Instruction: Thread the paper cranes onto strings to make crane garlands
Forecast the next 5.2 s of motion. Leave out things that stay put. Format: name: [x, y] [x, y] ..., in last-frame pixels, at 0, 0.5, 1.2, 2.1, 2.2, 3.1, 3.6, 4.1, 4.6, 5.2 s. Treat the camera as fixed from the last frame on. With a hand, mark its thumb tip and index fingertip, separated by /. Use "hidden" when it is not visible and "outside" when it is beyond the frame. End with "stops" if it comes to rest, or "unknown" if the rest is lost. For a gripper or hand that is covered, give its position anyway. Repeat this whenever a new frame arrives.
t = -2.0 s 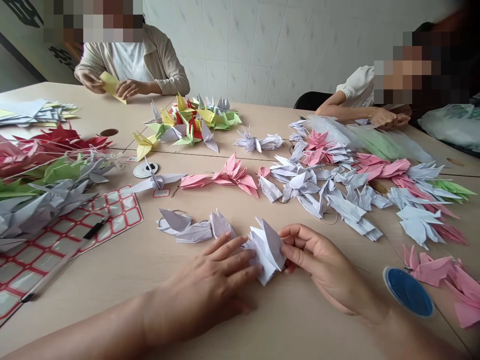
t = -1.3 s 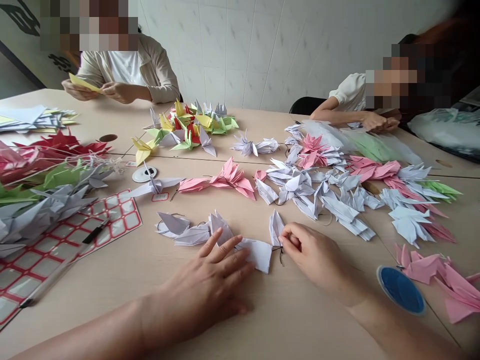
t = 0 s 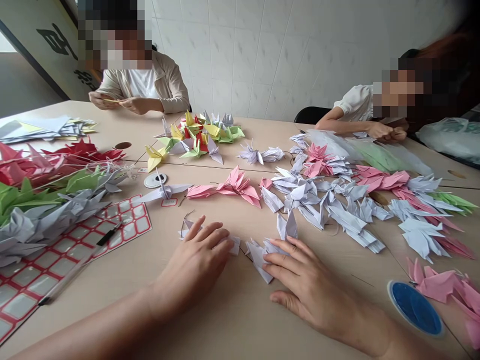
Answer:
left hand: [226, 251]/[234, 249] [238, 267]/[247, 267] [219, 248]/[227, 249] [220, 250]/[240, 252] [220, 250]/[241, 251] [225, 247]/[233, 244] [210, 221]/[214, 210] [214, 236]/[214, 222] [212, 218]/[208, 220] [216, 220]/[210, 221]
right hand: [270, 292]/[262, 272] [269, 323]/[249, 272] [270, 308]/[252, 270] [270, 301]/[255, 256] [270, 297]/[257, 256] [275, 267]/[268, 235] [283, 251]/[277, 228] [294, 235]/[295, 214] [298, 232]/[297, 213] [299, 233]/[295, 215]

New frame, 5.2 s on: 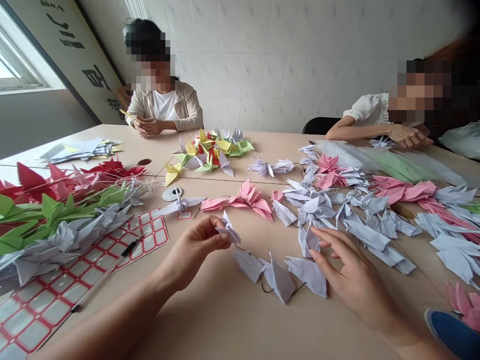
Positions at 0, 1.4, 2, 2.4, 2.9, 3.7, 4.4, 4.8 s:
string of white paper cranes: [275, 272] [259, 272] [256, 269] [278, 275] [278, 275] [280, 273] [280, 278] [282, 281]
left hand: [232, 233]/[226, 234] [254, 272]/[243, 280] [251, 262]/[247, 265] [234, 241]/[235, 232] [241, 257]/[244, 231] outside/[290, 296] stops
right hand: [316, 249]/[311, 230] [253, 262]/[265, 276] [265, 255]/[255, 261] [298, 224]/[293, 218] [307, 239]/[312, 237] [315, 241]/[303, 244] [312, 269]/[300, 258] [306, 265]/[316, 276]

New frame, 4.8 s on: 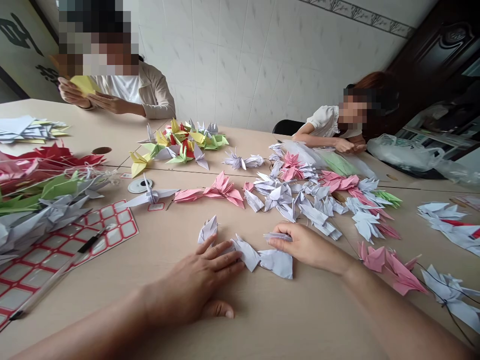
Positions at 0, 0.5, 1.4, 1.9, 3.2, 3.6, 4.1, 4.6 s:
string of white paper cranes: [249, 254] [251, 254] [251, 255] [250, 256] [249, 254] [242, 251] [234, 266] [232, 245]
left hand: [235, 322]/[253, 265] [235, 320]/[251, 265] [236, 321]/[251, 265] [236, 321]/[251, 266] [231, 306]/[245, 266] [221, 271]/[233, 276] [207, 238]/[212, 235] [209, 245]/[219, 230]
right hand: [268, 239]/[275, 247] [280, 258]/[279, 254] [286, 271]/[271, 250] [281, 271]/[280, 265] [253, 256]/[243, 238] [241, 256]/[232, 236] [238, 270]/[225, 255] [227, 245]/[226, 227]

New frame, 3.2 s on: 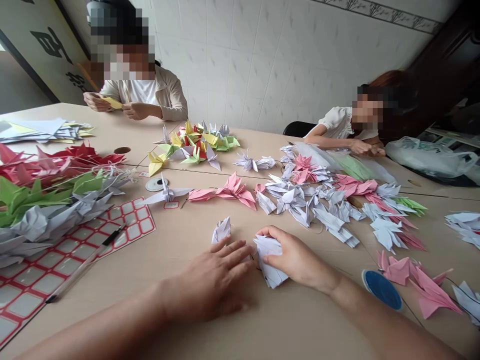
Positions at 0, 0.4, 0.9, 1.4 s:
string of white paper cranes: [263, 256] [256, 252] [247, 267] [245, 246]
left hand: [246, 306]/[259, 267] [235, 270]/[247, 276] [221, 237]/[225, 235] [222, 244]/[232, 230]
right hand: [267, 258]/[256, 240] [255, 257]/[246, 237] [252, 271]/[239, 255] [241, 245]/[240, 227]

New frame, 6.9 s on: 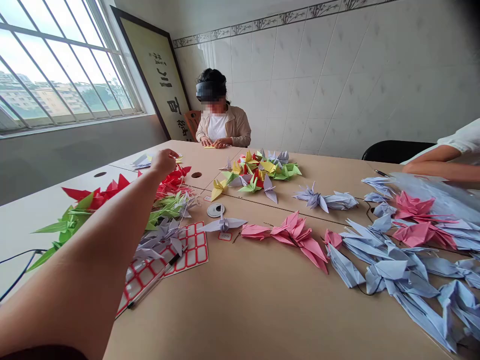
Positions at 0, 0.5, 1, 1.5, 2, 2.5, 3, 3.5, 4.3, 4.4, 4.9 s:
string of red paper cranes: [162, 159] [160, 139] [227, 153] outside outside [335, 342] [327, 337] [355, 336] [368, 358] outside outside

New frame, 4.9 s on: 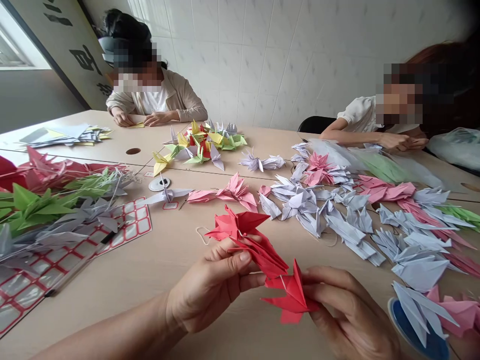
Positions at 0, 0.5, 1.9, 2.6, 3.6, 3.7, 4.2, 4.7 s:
string of red paper cranes: [263, 258] [265, 265] [251, 274] [282, 302] [271, 301] [265, 300] [253, 300] hidden
left hand: [252, 254]/[264, 248] [252, 261]/[266, 246] [247, 244]/[257, 251] [286, 323]/[289, 270] [248, 255]/[259, 257] [247, 256]/[260, 258] [215, 252]/[237, 253] [196, 248]/[217, 244]
right hand: [314, 300]/[301, 292] [314, 315]/[302, 301] [315, 359]/[295, 358] [303, 310]/[299, 310] [298, 297]/[294, 292] [295, 286]/[290, 281] [286, 275]/[282, 271] unknown

